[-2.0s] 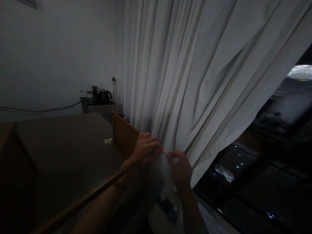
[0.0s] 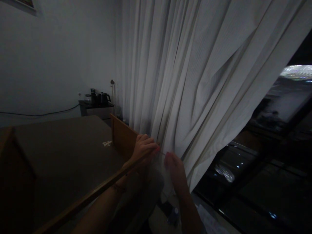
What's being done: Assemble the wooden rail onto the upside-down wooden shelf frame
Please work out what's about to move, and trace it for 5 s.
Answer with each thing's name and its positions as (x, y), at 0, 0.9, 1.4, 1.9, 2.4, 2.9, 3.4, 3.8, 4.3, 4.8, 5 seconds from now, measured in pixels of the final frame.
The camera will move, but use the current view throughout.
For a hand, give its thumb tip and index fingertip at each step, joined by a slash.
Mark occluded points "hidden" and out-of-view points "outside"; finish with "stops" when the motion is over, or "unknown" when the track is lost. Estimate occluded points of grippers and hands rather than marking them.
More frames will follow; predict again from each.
right hand: (167, 153)/(164, 164) (167, 154)/(164, 161) (169, 154)/(165, 172) (166, 156)/(166, 158) (172, 150)/(165, 167) (169, 157)/(166, 153) (169, 155)/(165, 167) (166, 158)/(164, 159) (168, 155)/(164, 163) (175, 154)/(163, 168) (166, 155)/(161, 170)

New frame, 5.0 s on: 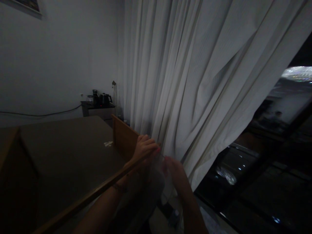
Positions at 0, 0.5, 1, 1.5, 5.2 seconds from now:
right hand: (166, 155)/(161, 170) (171, 157)/(165, 165) (167, 155)/(166, 167) (174, 157)/(164, 164) unknown

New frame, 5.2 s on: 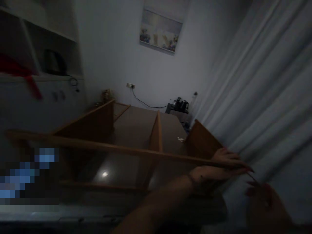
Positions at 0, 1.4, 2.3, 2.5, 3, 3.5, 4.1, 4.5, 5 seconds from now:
left hand: (244, 174)/(239, 174) (252, 172)/(247, 176) stops

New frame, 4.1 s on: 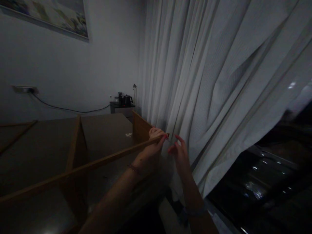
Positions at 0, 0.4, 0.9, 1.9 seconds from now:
right hand: (176, 141)/(174, 136) (174, 142)/(176, 133) (173, 148)/(168, 142) (170, 144)/(168, 148)

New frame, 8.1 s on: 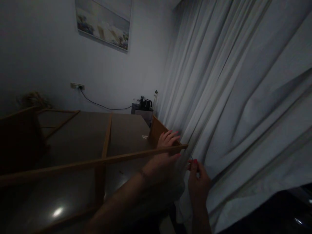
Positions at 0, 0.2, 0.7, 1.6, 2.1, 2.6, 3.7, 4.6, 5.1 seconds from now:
small metal hex key: (192, 158) (190, 155) (189, 154) (187, 153) (189, 153) (187, 152) (190, 154) (187, 152) (185, 155)
left hand: (183, 155)/(181, 138) (184, 150)/(185, 145) (184, 147)/(181, 149) (186, 146)/(181, 150) (187, 146)/(182, 150) (186, 146)/(181, 150) (187, 144)/(183, 150) (185, 144)/(185, 150) (184, 145)/(182, 150)
right hand: (194, 161)/(188, 162) (191, 157)/(185, 161) (193, 155)/(187, 161) (192, 154)/(186, 160) (194, 154)/(188, 162) (192, 157)/(184, 151) (193, 157)/(190, 159) (192, 157)/(191, 155) (188, 160)/(186, 157)

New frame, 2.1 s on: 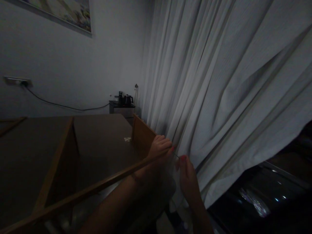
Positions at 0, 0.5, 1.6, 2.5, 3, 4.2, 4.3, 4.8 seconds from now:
right hand: (183, 157)/(177, 166) (181, 161)/(172, 155) (182, 161)/(180, 161) (182, 160)/(180, 157) (177, 165)/(175, 162) (184, 162)/(179, 157) (183, 161)/(182, 154) (176, 162)/(173, 160)

